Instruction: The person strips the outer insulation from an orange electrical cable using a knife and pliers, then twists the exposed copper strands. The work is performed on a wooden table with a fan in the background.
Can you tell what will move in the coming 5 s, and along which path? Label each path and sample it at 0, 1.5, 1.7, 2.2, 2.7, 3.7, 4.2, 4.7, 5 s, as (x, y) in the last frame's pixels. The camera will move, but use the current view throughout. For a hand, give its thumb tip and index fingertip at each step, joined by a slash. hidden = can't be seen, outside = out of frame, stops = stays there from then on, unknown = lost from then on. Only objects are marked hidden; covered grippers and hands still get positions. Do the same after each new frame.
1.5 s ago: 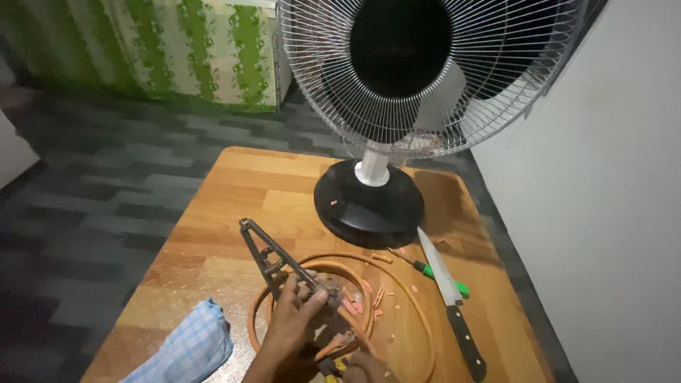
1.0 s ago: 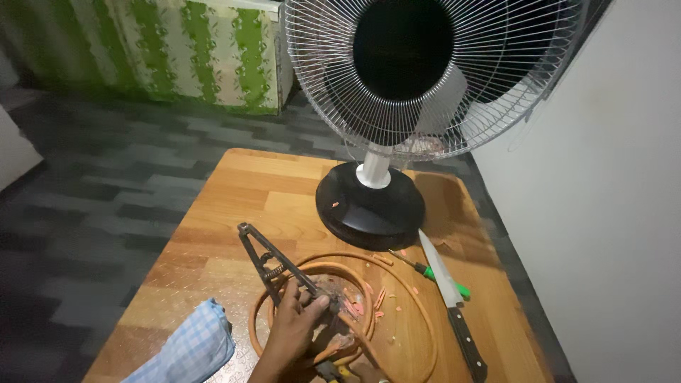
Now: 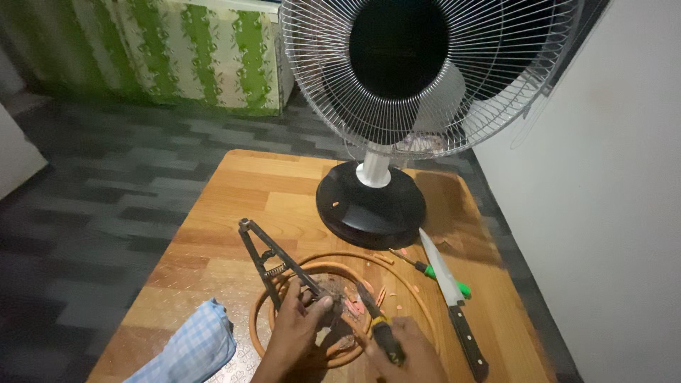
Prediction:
metal spring clamp: (277, 263) (286, 262) (286, 262) (282, 267) (284, 266) (292, 267) (298, 269) (300, 274) (295, 274)
yellow and black pliers: (378, 321) (375, 316) (384, 314) (396, 327) (412, 332) (397, 322) (385, 320) stops
left hand: (328, 299)/(320, 278) (344, 298)/(330, 291) (342, 299)/(328, 292) (339, 303)/(328, 292) (341, 300)/(327, 293) (348, 302)/(335, 297) (352, 302)/(338, 295) (351, 307)/(338, 302) (339, 291)/(349, 291)
right hand: (370, 349)/(379, 334) (379, 349)/(394, 296) (384, 345)/(380, 307) (388, 334)/(393, 304) (427, 334)/(389, 321) (401, 353)/(398, 313) (391, 358)/(389, 315) (384, 351)/(387, 325) (381, 352)/(387, 341)

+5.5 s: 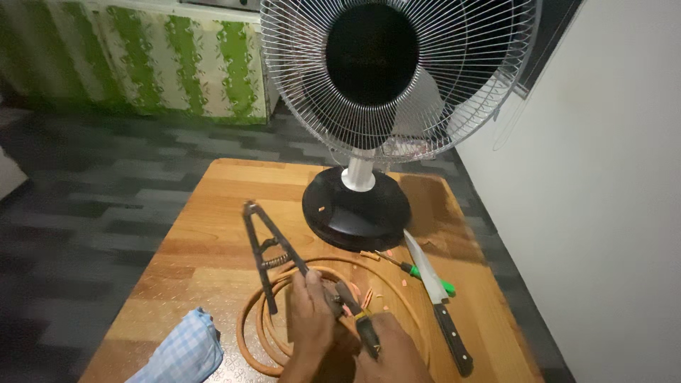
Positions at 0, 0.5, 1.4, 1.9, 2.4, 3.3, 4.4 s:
metal spring clamp: (281, 256) (285, 259) (298, 268) (301, 271) (295, 252) (298, 249) (298, 246)
yellow and black pliers: (362, 318) (361, 321) (359, 318) (359, 317) (378, 284) (360, 272) (373, 274)
coiled orange cable: (339, 319) (337, 324) (331, 317) (329, 319) (327, 308) (327, 299) (326, 301)
left hand: (312, 274)/(318, 276) (310, 273)/(321, 284) (314, 283)/(320, 285) (316, 278)/(311, 278) (314, 261)/(316, 269) (319, 253)/(318, 270) (317, 255)/(322, 269)
right hand: (365, 351)/(366, 326) (350, 340)/(357, 318) (361, 339)/(369, 321) (361, 341)/(369, 324) (378, 312)/(387, 295) (359, 281)/(370, 273) (332, 269)/(336, 293)

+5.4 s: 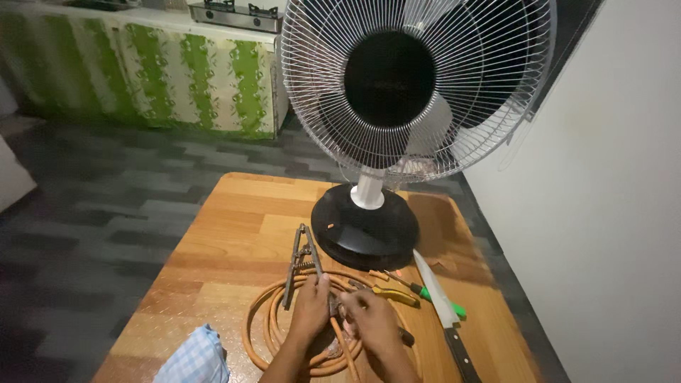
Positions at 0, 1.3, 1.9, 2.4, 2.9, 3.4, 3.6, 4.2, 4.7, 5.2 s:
yellow and black pliers: (382, 295) (382, 315) (378, 319) (364, 322) (359, 322) (354, 326) (348, 324) (355, 324) (358, 316) (360, 319)
right hand: (345, 295)/(347, 309) (383, 331)/(381, 334) (379, 351)/(371, 339) (374, 352)/(371, 351) (357, 352)/(361, 348) (349, 357)/(353, 351) (348, 357)/(352, 358) (357, 357)/(353, 328) (371, 346)/(361, 320) (374, 357)/(376, 320)

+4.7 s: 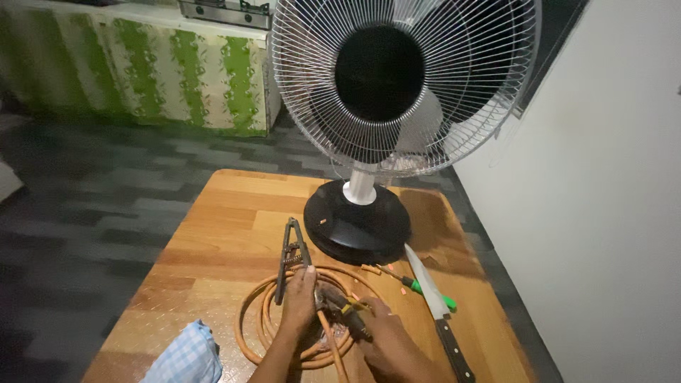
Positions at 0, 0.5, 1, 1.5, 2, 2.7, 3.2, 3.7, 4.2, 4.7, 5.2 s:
metal spring clamp: (296, 259) (299, 263) (301, 264) stops
yellow and black pliers: (350, 311) (352, 313) (380, 303) (373, 298) (383, 296) stops
left hand: (311, 269)/(318, 282) (315, 272)/(320, 286) (320, 273)/(323, 284) (340, 308)/(324, 283) (329, 310)/(321, 287) stops
right hand: (363, 340)/(354, 315) (367, 351)/(369, 315) (394, 340)/(397, 307) (366, 325)/(388, 298) (348, 308)/(349, 290) (336, 309)/(340, 310) (336, 307)/(340, 309) (334, 310)/(331, 304) (337, 308)/(341, 313) (334, 310)/(335, 297) (336, 310)/(339, 312)

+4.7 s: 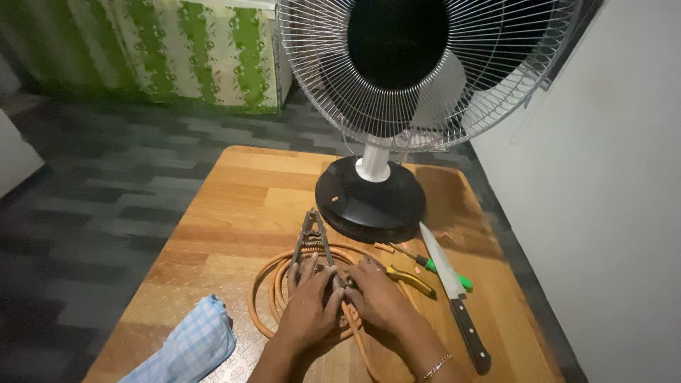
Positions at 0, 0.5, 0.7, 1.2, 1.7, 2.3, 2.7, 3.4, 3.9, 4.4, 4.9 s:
right hand: (347, 289)/(348, 276) (349, 288)/(352, 290) (349, 290)/(352, 288) (347, 290)/(346, 279) (348, 287)/(350, 286) (351, 289)/(345, 270) (351, 289)/(353, 291) (349, 289)/(355, 287) (349, 290)/(342, 278) (356, 288)/(354, 288) (350, 291)/(355, 289)

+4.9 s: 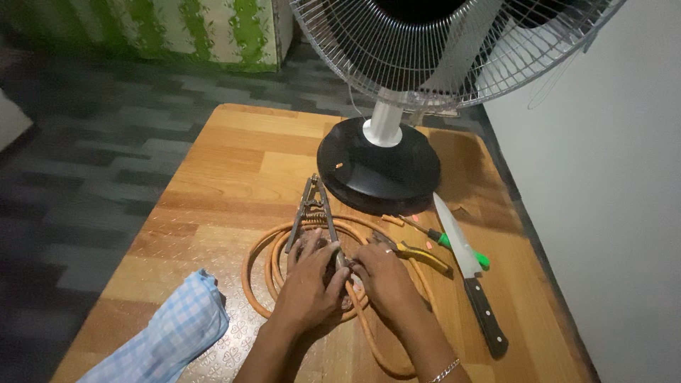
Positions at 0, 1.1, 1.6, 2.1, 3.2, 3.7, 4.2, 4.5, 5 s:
right hand: (354, 265)/(358, 264) (355, 265)/(356, 263) (356, 266)/(360, 257) (357, 270)/(351, 253) (355, 270)/(355, 249) (356, 266)/(352, 254) (355, 266)/(358, 257) stops

